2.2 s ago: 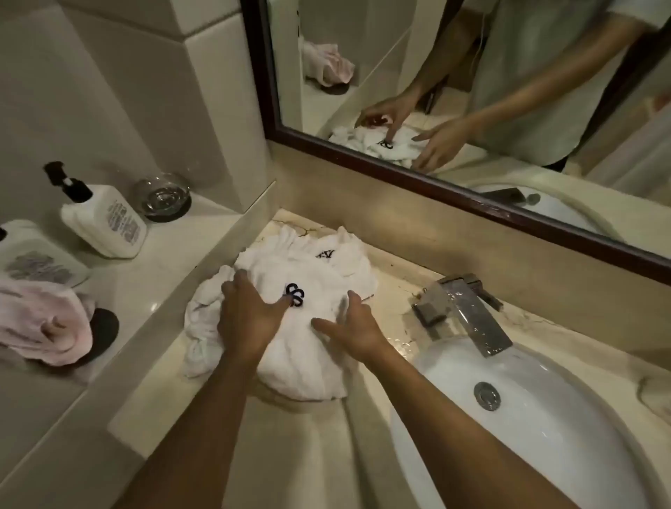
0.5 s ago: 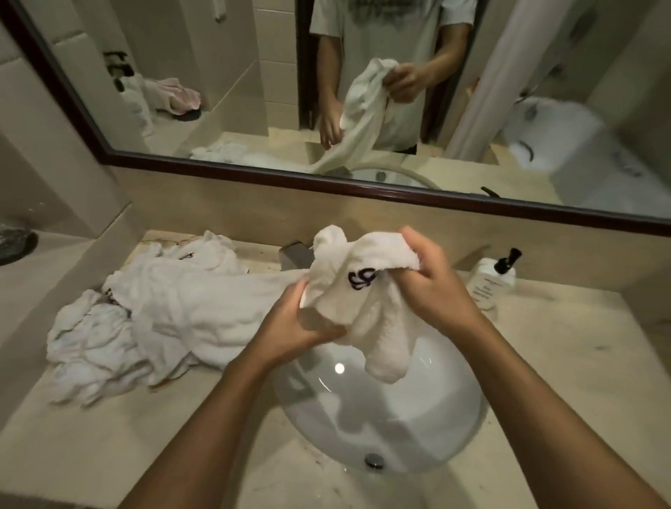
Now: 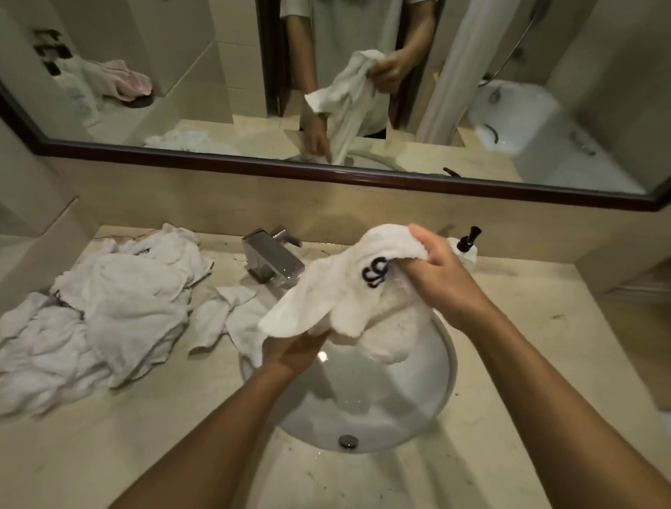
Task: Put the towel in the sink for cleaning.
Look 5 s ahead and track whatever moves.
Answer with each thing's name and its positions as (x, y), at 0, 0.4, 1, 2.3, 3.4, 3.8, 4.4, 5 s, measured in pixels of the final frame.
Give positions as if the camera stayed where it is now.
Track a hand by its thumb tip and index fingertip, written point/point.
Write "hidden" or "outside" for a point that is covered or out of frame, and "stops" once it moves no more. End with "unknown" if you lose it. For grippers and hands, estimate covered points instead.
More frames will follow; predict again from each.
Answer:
white towel with dark flower emblem: (341, 294) (391, 289) (343, 345) (352, 355) (441, 310) (451, 299) (453, 296) (441, 298)
left hand: (341, 321)/(313, 306) (384, 306)/(390, 303) (339, 322)/(346, 339) (359, 367)/(336, 331) (429, 270)/(434, 280) (445, 251)/(454, 260) (454, 245)/(464, 251) (444, 247)/(447, 263)
right hand: (385, 253)/(376, 248) (434, 230)/(427, 214) (338, 361)/(336, 344) (349, 326)/(357, 324) (471, 265)/(495, 239) (481, 253)/(480, 223) (480, 260)/(477, 221) (461, 268)/(456, 270)

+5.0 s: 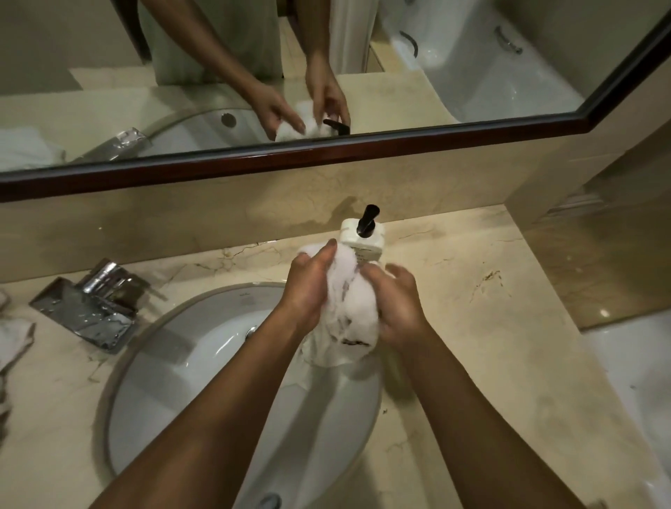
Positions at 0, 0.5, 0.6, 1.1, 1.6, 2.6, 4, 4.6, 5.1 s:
white towel with dark flower emblem: (344, 310) (241, 371) (217, 391) (230, 370) (240, 382) (261, 362) (234, 378) (237, 392) (196, 374)
left hand: (335, 243)/(347, 258) (194, 354)/(193, 366) (174, 380)/(187, 394) (211, 373)/(227, 381) (177, 368)/(186, 371) (199, 377)/(210, 383) (156, 370)/(165, 376) (217, 365)/(209, 361) (146, 367)/(160, 369)
right hand: (362, 265)/(361, 262) (260, 342)/(258, 336) (229, 373)/(223, 358) (220, 362)/(220, 369) (293, 326)/(294, 328) (228, 358)/(236, 362) (278, 330)/(285, 313) (230, 352)/(244, 359) (133, 277)/(139, 272)

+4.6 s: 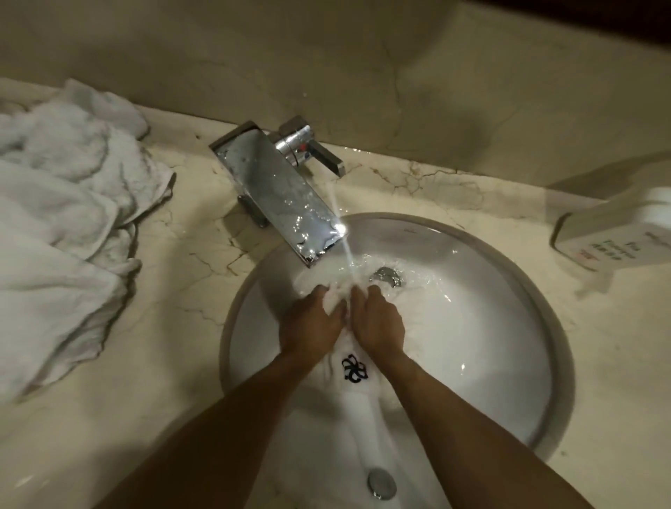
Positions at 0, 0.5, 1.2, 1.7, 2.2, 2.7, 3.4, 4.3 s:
white towel with dark flower emblem: (354, 336) (343, 311) (339, 295) (338, 323) (359, 302) (354, 308) (341, 331) (346, 379)
chrome faucet lever: (325, 157) (325, 156) (332, 145) stops
left hand: (343, 299)/(329, 288) (292, 279)/(298, 285) (285, 265)/(300, 278) (302, 248)/(314, 254) (309, 271)/(316, 282) (299, 256)/(304, 247) (309, 328)/(321, 323) (341, 359)/(358, 376)
right hand: (358, 288)/(364, 300) (345, 161)/(345, 156) (358, 140)/(359, 169) (359, 280)/(339, 284) (319, 262)/(306, 254) (310, 273)/(286, 271) (379, 291)/(359, 285) (364, 354)/(336, 378)

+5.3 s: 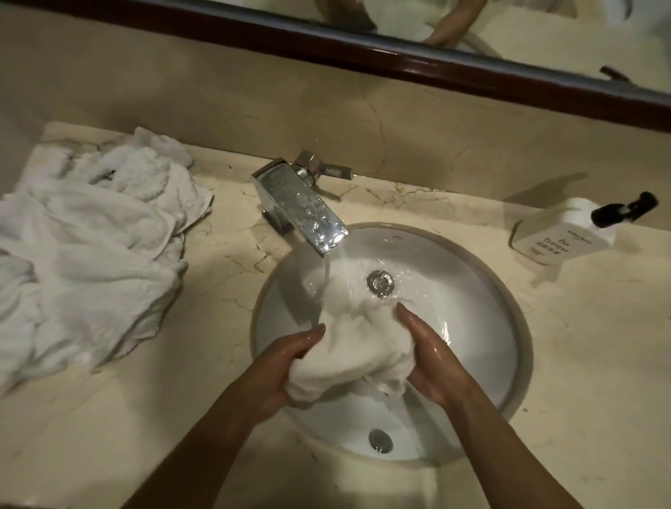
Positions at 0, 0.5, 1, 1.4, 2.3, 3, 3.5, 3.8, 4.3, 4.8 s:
white towel with dark flower emblem: (354, 346) (353, 333) (355, 326) (354, 320) (343, 310) (353, 309) (353, 308) (346, 324) (356, 307) (350, 306)
left hand: (326, 328)/(340, 341) (333, 296)/(331, 299) (327, 271)/(343, 280) (331, 294)/(350, 293) (322, 297)/(314, 277) (326, 289)/(323, 290) (330, 314)/(337, 327) (330, 262)/(344, 269) (347, 337)/(339, 328) (334, 278)/(338, 275)
right hand: (393, 307)/(367, 317) (379, 298)/(382, 299) (370, 294)/(373, 292) (371, 279)/(362, 283) (363, 270)/(335, 287) (375, 269)/(362, 270) (385, 258)/(370, 253) (330, 285)/(326, 311) (372, 264)/(359, 269) (333, 283)/(332, 287)

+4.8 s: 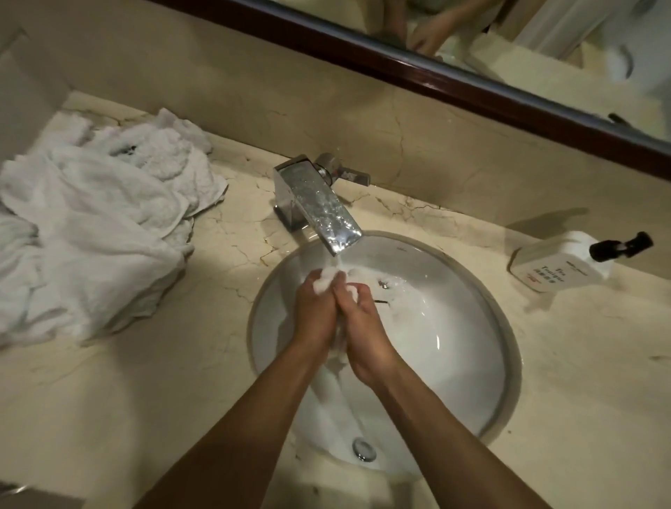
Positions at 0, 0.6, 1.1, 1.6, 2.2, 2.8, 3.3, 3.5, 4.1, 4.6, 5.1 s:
white towel with dark flower emblem: (351, 310) (347, 309) (349, 309) (335, 323) (348, 311) (347, 310) (339, 302) (340, 304) (337, 314) (349, 307) (351, 308)
left hand: (339, 279)/(342, 278) (315, 257)/(324, 260) (327, 263)/(340, 280) (316, 303)/(317, 312) (310, 252)/(317, 261) (318, 258)/(321, 260) (334, 278)/(342, 280) (332, 272)/(330, 286) (315, 288)/(297, 285) (328, 267)/(338, 280) (326, 267)/(328, 276)
right hand: (338, 285)/(335, 289) (327, 260)/(324, 261) (334, 274)/(329, 277) (345, 308)/(329, 314) (317, 267)/(305, 275) (327, 275)/(310, 289) (346, 275)/(334, 273) (360, 274)/(335, 273) (366, 286)/(355, 285) (335, 256)/(331, 265) (328, 266)/(318, 275)

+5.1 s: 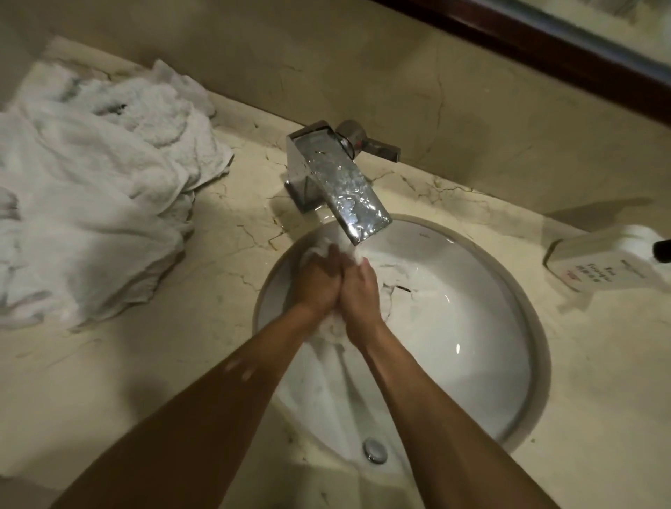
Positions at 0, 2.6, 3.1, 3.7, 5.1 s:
white towel with dark flower emblem: (367, 299) (365, 302) (352, 278) (356, 306) (355, 295)
left hand: (341, 253)/(343, 262) (344, 245)/(348, 258) (355, 283)/(350, 260) (325, 284)/(329, 279) (320, 250)/(326, 250)
right hand: (344, 252)/(332, 261) (350, 253)/(333, 251) (366, 236)/(361, 235) (349, 299)/(337, 302) (384, 264)/(371, 266)

